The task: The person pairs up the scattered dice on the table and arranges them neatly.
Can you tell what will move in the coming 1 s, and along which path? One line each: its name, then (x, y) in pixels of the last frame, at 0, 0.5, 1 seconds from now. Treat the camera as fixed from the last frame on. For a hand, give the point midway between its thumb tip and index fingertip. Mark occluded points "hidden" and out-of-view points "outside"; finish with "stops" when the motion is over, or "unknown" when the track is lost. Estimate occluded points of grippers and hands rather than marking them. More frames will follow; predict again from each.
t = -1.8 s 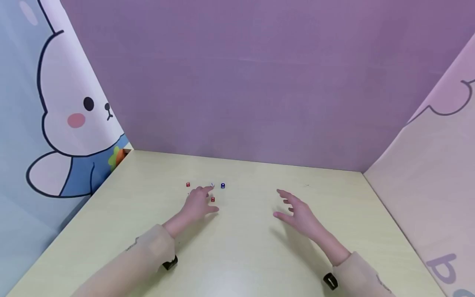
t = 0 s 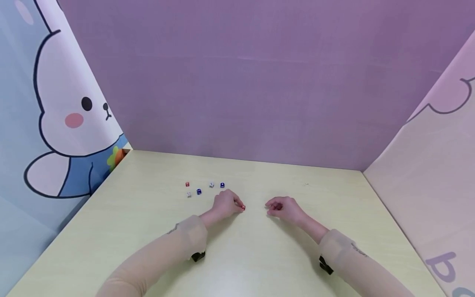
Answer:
red die: (243, 207) (260, 209) (266, 209)
left hand: (242, 210) (258, 212) (266, 212)

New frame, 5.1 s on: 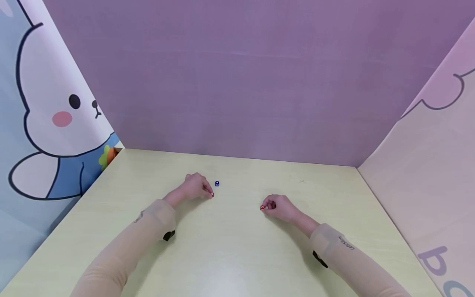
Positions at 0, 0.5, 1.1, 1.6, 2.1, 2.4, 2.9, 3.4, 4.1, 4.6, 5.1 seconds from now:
red die: (212, 195) (227, 202) (245, 206) (256, 205) stops
blue die: (217, 183) (217, 183) (217, 183) (217, 183) (217, 183) (217, 183) (217, 183) (217, 183) (217, 184) (218, 187) (226, 194)
left hand: (210, 196) (226, 203) (244, 208) (254, 207) (257, 207) (257, 207) (249, 196) (226, 183) (214, 186) (216, 188) (223, 197)

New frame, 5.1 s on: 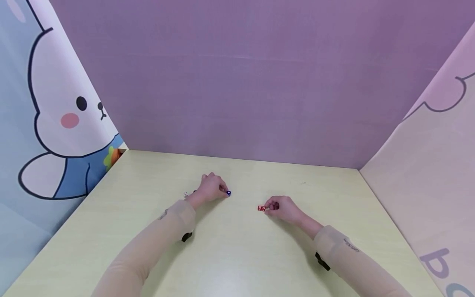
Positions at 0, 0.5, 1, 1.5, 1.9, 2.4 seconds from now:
blue die: (229, 193) (241, 200) (252, 209) (262, 212) (267, 211) (267, 210)
left hand: (226, 196) (239, 203) (250, 213) (260, 215) (265, 214) (265, 213)

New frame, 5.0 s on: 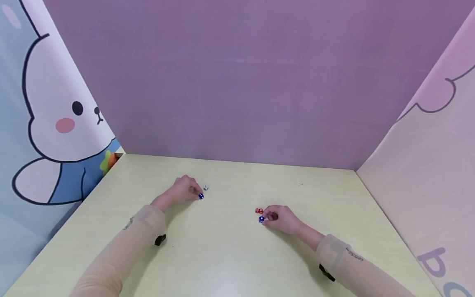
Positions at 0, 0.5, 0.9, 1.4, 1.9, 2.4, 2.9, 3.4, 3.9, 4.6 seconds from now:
blue die: (201, 196) (209, 198) (216, 203) (222, 207) (229, 212) (239, 215) (251, 217) (256, 217) stops
left hand: (199, 197) (207, 199) (214, 204) (220, 209) (228, 215) (238, 218) (250, 220) (254, 220) (255, 221) (235, 199)

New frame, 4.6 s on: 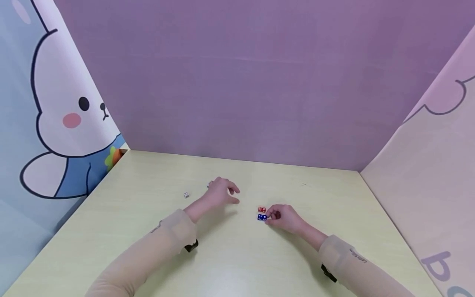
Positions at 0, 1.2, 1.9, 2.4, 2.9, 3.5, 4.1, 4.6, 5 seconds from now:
white die: (209, 186) (209, 185) (213, 186) (220, 191) (228, 198) (236, 208) (245, 220) (256, 229) (265, 229)
left hand: (238, 198) (207, 185) (211, 188) (218, 192) (227, 199) (235, 211) (244, 223) (256, 231) (263, 233)
right hand: (265, 222) (265, 222) (265, 222) (265, 222) (265, 221) (266, 221) (270, 227) (266, 232) (266, 232)

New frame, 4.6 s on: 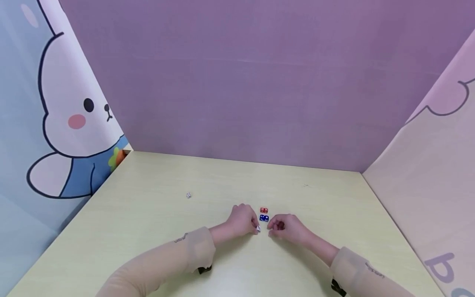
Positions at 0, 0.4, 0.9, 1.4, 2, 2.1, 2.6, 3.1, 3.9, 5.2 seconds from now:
white die: (189, 196) (189, 196) (189, 196) (189, 196) (189, 196) (189, 196) (189, 196) (189, 195) (201, 202) (237, 220)
left hand: (258, 232) (264, 234) (265, 232) (250, 213) (216, 193) (210, 191) (191, 194) (188, 196) (199, 203) (236, 222)

